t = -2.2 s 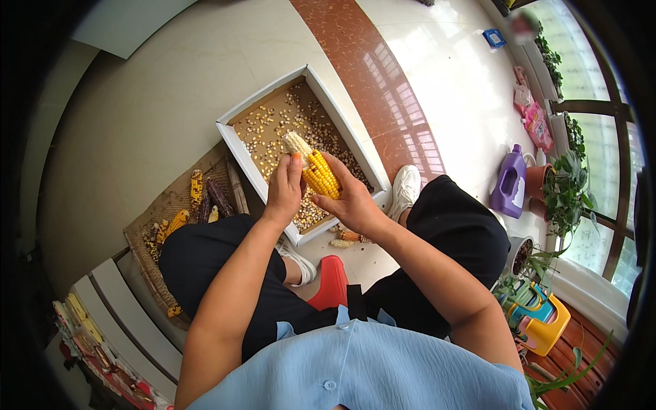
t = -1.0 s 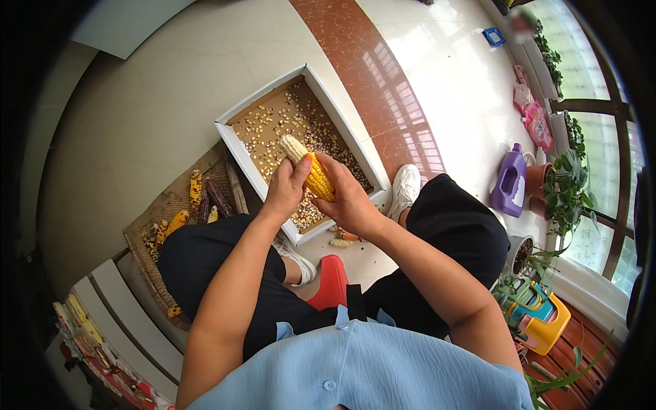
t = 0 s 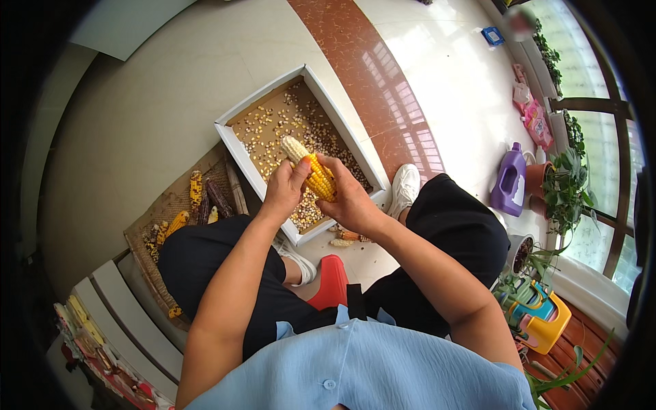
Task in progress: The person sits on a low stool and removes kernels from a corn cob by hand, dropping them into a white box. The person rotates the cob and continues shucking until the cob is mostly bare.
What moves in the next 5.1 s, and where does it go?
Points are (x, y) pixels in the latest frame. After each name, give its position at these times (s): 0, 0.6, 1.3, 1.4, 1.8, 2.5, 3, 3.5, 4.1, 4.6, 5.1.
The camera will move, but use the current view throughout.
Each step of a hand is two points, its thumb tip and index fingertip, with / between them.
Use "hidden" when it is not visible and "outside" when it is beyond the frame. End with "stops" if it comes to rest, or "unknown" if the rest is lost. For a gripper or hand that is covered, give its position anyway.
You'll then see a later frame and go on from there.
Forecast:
left hand: (305, 159)/(303, 177) (306, 159)/(306, 175) (298, 153)/(307, 172) (298, 155)/(306, 172) (295, 150)/(308, 163) (298, 155)/(303, 170) (300, 154)/(302, 177) (294, 150)/(309, 167) (301, 153)/(309, 172) (286, 149)/(293, 161) (308, 159)/(304, 171)
right hand: (323, 201)/(322, 158) (323, 198)/(323, 156) (317, 200)/(319, 157) (316, 199)/(318, 156) (314, 193)/(323, 150) (314, 194)/(322, 153) (318, 197)/(319, 155) (325, 190)/(326, 148) (326, 193)/(323, 151) (317, 186)/(320, 162) (315, 189)/(315, 162)

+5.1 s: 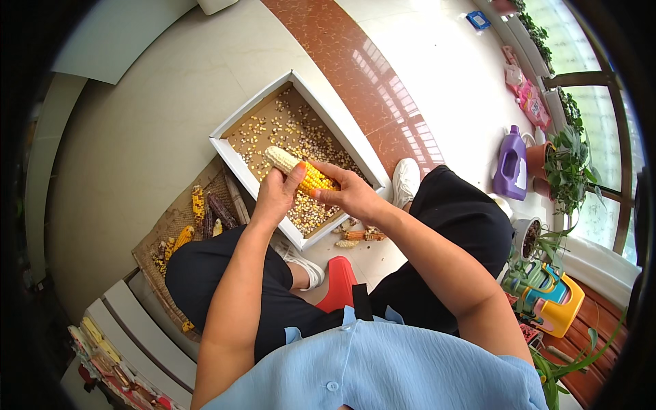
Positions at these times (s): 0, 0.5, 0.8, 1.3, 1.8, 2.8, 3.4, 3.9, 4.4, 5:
partly shelled yellow corn cob: (300, 171) (298, 171) (297, 169) (302, 167) (306, 157) (298, 165) (299, 165) (297, 166) (298, 169) (306, 168)
left hand: (302, 165)/(300, 176) (301, 165)/(301, 179) (294, 164)/(298, 174) (301, 163)/(303, 176) (294, 159)/(305, 168) (303, 169)/(296, 172) (298, 163)/(302, 169) (294, 169)/(294, 175) (286, 171)/(291, 175) (293, 164)/(292, 180)
right hand: (312, 194)/(310, 167) (311, 197)/(313, 161) (310, 194)/(312, 161) (315, 192)/(316, 157) (317, 184)/(321, 150) (309, 193)/(315, 157) (309, 194)/(314, 156) (307, 198)/(313, 158) (306, 201)/(313, 160) (314, 193)/(322, 161)

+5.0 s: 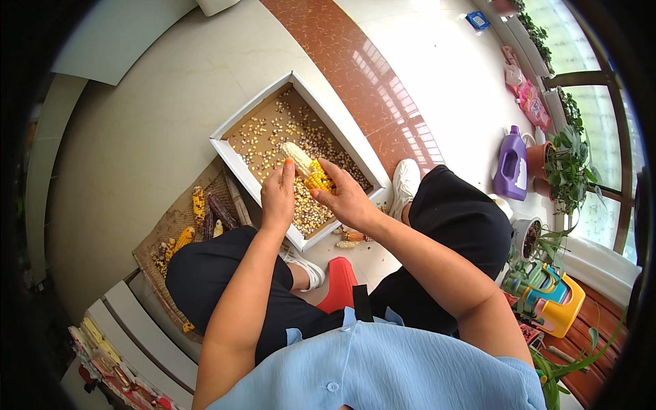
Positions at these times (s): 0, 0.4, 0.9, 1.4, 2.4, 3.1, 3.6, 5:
left hand: (294, 164)/(294, 180) (298, 167)/(291, 178) (302, 165)/(304, 177) (299, 164)/(305, 183) (309, 170)/(314, 177) (304, 165)/(312, 175) (297, 166)/(303, 187) (294, 161)/(300, 173)
right hand: (315, 194)/(324, 162) (316, 191)/(322, 162) (312, 191)/(315, 161) (315, 195)/(320, 160) (320, 189)/(327, 154) (319, 185)/(325, 156) (314, 193)/(318, 169) (330, 190)/(331, 158)

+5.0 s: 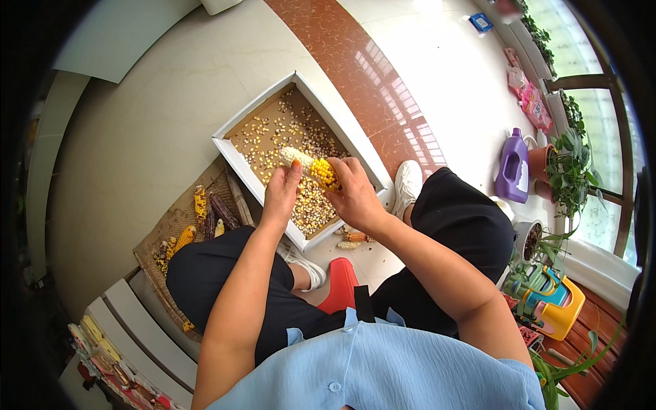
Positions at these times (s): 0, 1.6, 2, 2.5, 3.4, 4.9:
partly shelled yellow corn cob: (311, 167) (309, 171) (311, 171) (316, 169) (343, 160) (321, 181)
left hand: (295, 162)/(301, 174) (308, 167)/(308, 170) (305, 167)/(307, 171) (293, 170)/(290, 175) (349, 232)/(349, 228) (303, 162)/(319, 167)
right hand: (331, 191)/(333, 159) (339, 190)/(329, 162) (336, 194)/(330, 164) (333, 193)/(334, 162) (355, 183)/(362, 157) (333, 175)/(332, 181)

